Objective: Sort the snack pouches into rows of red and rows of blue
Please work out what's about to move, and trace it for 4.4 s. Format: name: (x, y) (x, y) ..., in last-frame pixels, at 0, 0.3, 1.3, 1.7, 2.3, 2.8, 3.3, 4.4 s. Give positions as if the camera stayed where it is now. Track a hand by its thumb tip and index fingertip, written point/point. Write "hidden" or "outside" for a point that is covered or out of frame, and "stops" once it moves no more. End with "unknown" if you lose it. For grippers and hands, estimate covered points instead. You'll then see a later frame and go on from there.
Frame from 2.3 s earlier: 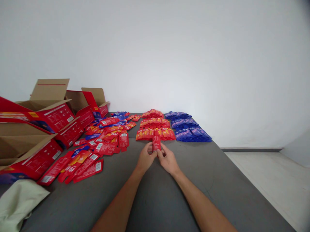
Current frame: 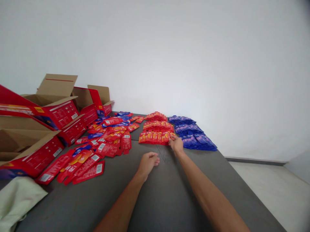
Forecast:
red snack pouch: hidden hidden hidden hidden (115, 152) (112, 155) (142, 168) (162, 164)
red snack pouch: (126, 142) (126, 142) (126, 142) (123, 140) (124, 143) (132, 148) (164, 170) (165, 171)
red snack pouch: hidden hidden hidden hidden hidden (129, 150) (157, 169) (162, 182)
red snack pouch: hidden hidden hidden hidden hidden (126, 149) (154, 170) (153, 182)
left hand: (158, 157)/(159, 155) (158, 157)/(159, 156) (126, 151)/(130, 145) (117, 141)/(115, 132) (117, 139)/(118, 138) (115, 139)/(115, 140) (133, 155)/(134, 159) (159, 152)/(160, 158)
right hand: (169, 139)/(170, 137) (170, 139)/(170, 137) (134, 144)/(133, 142) (123, 141)/(125, 137) (124, 142)/(127, 134) (132, 147)/(135, 137) (165, 168)/(161, 159) (166, 158)/(163, 155)

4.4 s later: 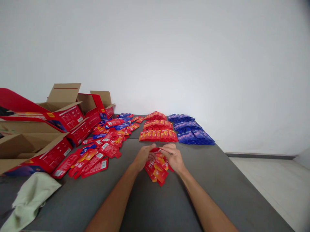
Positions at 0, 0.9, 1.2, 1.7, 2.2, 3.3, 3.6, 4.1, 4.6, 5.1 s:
red snack pouch: (159, 157) (153, 151) (152, 153) (151, 154) (157, 143) (166, 134) hidden hidden hidden hidden
red snack pouch: (165, 164) (165, 164) (165, 164) (165, 164) (165, 164) (165, 164) (161, 162) (158, 152) (158, 147) (163, 155)
left hand: (156, 146)/(158, 152) (150, 144)/(151, 147) (148, 143)/(149, 147) (147, 141)/(148, 145) (153, 147)/(153, 145) (153, 150)/(155, 148) (154, 157)/(158, 154) (155, 152)/(154, 148) (156, 151)/(152, 150) (162, 164)/(162, 159)
right hand: (162, 151)/(160, 149) (157, 159)/(159, 161) (156, 160)/(159, 163) (155, 160)/(157, 164) (161, 149)/(160, 150) (164, 136)/(164, 136) (162, 154)/(164, 153) (164, 153)/(162, 149) (163, 148)/(163, 152) (169, 146)/(169, 151)

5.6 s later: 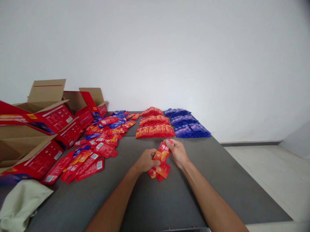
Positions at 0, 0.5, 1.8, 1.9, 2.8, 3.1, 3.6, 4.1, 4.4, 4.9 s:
red snack pouch: (162, 153) (163, 151) (149, 127) (148, 127) (156, 130) hidden hidden hidden hidden hidden
red snack pouch: (163, 170) (163, 170) (163, 170) (163, 170) (163, 170) (161, 169) (162, 164) (157, 159) (151, 154) (149, 145)
left hand: (161, 164)/(161, 158) (163, 161)/(162, 158) (144, 145)/(144, 142) (143, 145)/(144, 142) (149, 153)/(153, 150) (151, 155)/(153, 152) (152, 148)/(154, 150) (153, 144)/(150, 150) (146, 141)/(146, 147) (148, 145)/(149, 146)
right hand: (167, 141)/(164, 143) (169, 140)/(165, 139) (150, 129)/(152, 127) (150, 128)/(152, 127) unknown

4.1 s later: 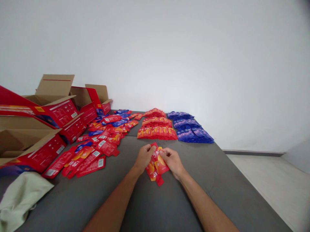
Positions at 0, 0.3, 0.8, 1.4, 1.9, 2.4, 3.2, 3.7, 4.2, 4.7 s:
red snack pouch: (160, 162) (154, 156) (152, 147) (152, 132) (152, 132) (154, 131) hidden hidden hidden hidden
red snack pouch: (154, 173) (154, 173) (154, 173) (154, 173) (154, 173) (154, 173) (153, 165) (155, 152) (160, 152) (161, 156)
left hand: (156, 146)/(153, 152) (150, 143)/(149, 149) (151, 147)/(152, 148) (145, 145)/(144, 142) (146, 148)/(148, 144) (150, 155)/(151, 154) (150, 151)/(149, 151) (150, 147)/(149, 146) (156, 159)/(155, 158) (159, 160)/(157, 163)
right hand: (160, 151)/(159, 154) (158, 157)/(158, 160) (158, 154)/(157, 158) (150, 134)/(150, 136) (151, 132)/(151, 135) (153, 133)/(153, 136) (156, 155)/(155, 156) (161, 150)/(161, 151) (169, 146)/(167, 147) (170, 144)/(169, 148)

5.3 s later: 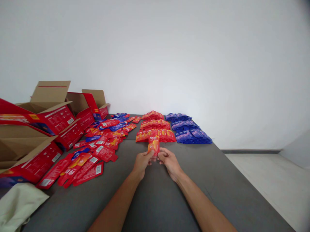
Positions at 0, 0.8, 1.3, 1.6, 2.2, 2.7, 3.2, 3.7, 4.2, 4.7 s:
red snack pouch: (154, 146) (166, 133) (168, 134) hidden hidden hidden hidden hidden hidden hidden
red snack pouch: hidden hidden hidden hidden hidden (112, 155) (118, 151) (118, 158) (143, 159) (153, 164)
red snack pouch: hidden hidden hidden hidden hidden hidden hidden (129, 158) (145, 171) (145, 171)
left hand: (154, 150)/(156, 153) (154, 150)/(157, 156) (155, 151)/(158, 157) (154, 152)/(157, 157) (114, 152)/(118, 144) (107, 159)/(112, 146) (109, 160)/(116, 149) (113, 154)/(113, 159) (142, 158)/(142, 160) (151, 147)/(149, 153)
right hand: (158, 154)/(157, 150) (164, 135)/(166, 133) (163, 134)/(165, 135) unknown

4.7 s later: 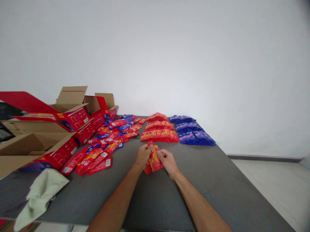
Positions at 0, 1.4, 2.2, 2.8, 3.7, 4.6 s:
red snack pouch: (155, 159) (152, 149) (160, 139) (164, 134) hidden hidden
red snack pouch: (148, 168) (148, 168) (148, 168) (148, 168) (153, 168) (166, 156)
left hand: (154, 145)/(152, 150) (146, 139)/(149, 146) (148, 146)/(151, 146) (149, 146)/(151, 147) (150, 155)/(151, 148) (156, 150)/(156, 151)

